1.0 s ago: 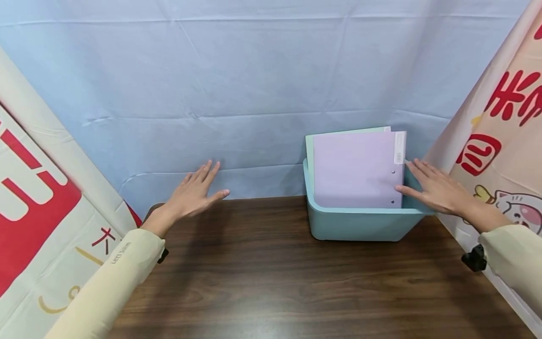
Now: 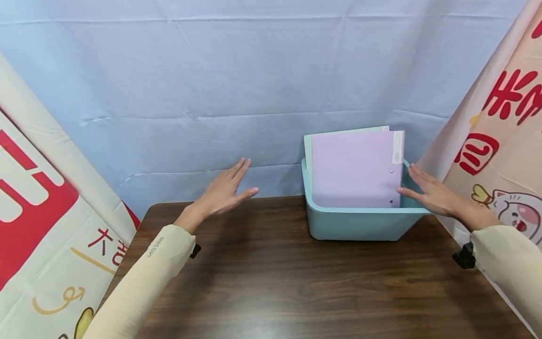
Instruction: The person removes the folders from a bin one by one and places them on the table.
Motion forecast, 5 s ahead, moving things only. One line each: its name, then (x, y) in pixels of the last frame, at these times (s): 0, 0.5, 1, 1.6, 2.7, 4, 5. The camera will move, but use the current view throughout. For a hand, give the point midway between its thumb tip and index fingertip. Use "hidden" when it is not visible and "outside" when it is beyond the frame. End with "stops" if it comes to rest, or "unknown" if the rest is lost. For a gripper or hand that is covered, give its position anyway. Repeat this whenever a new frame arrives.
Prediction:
left hand: (259, 174) (274, 171) (292, 167) (296, 161) (314, 153) (322, 150) (329, 153)

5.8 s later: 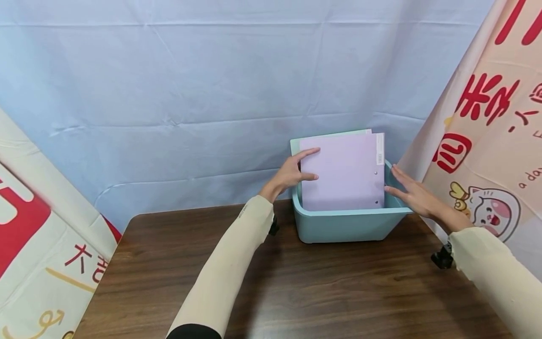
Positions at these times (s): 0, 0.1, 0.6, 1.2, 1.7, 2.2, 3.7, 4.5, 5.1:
purple folder: (342, 177) (343, 177) (343, 177) (342, 177) (343, 174) (340, 170) (331, 146) (321, 131) (308, 117)
left hand: (326, 163) (327, 164) (330, 166) (327, 165) (327, 163) (323, 159) (307, 140) (294, 127) (279, 117)

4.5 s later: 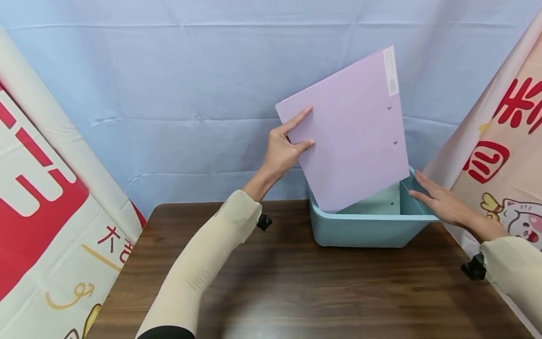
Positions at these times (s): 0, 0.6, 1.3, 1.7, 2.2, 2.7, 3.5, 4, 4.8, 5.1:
purple folder: (348, 131) (336, 116) (310, 105) (289, 108) (276, 119) (261, 131) (236, 148) (229, 161) (222, 187) (215, 192)
left hand: (319, 126) (305, 115) (278, 107) (260, 111) (245, 120) (231, 130) (206, 143) (200, 150) (198, 164) (193, 167)

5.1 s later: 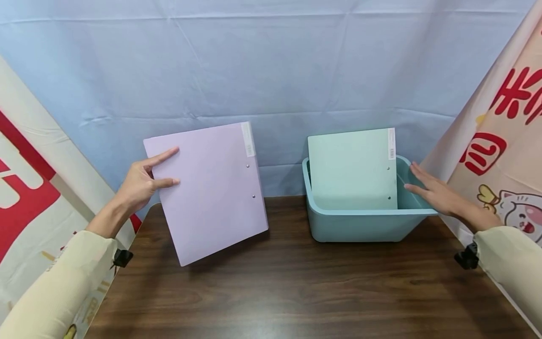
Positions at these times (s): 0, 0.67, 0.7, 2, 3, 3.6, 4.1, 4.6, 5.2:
purple folder: (209, 191) (201, 205) (200, 205) (185, 212) (173, 224) (168, 231) (168, 237) stops
left hand: (187, 166) (180, 172) (179, 173) (169, 180) (164, 191) (162, 198) (162, 206) (163, 211) (161, 211)

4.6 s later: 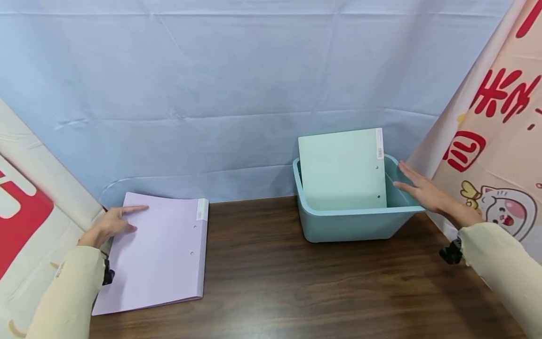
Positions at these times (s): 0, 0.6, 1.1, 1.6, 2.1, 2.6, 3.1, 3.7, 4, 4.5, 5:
purple folder: (155, 250) (155, 250) (158, 250) (158, 251) (171, 261) stops
left hand: (147, 219) (145, 219) (143, 217) (140, 218) (143, 214) (146, 211) (152, 207) (160, 202) (164, 199) (173, 197) (181, 195)

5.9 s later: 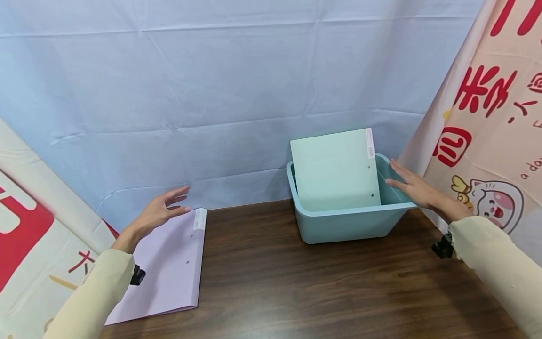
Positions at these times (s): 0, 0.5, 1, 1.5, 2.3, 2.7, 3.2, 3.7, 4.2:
left hand: (196, 199) (208, 197) (218, 195) (227, 190) (243, 183) (251, 180) (260, 177) (270, 172) (282, 167)

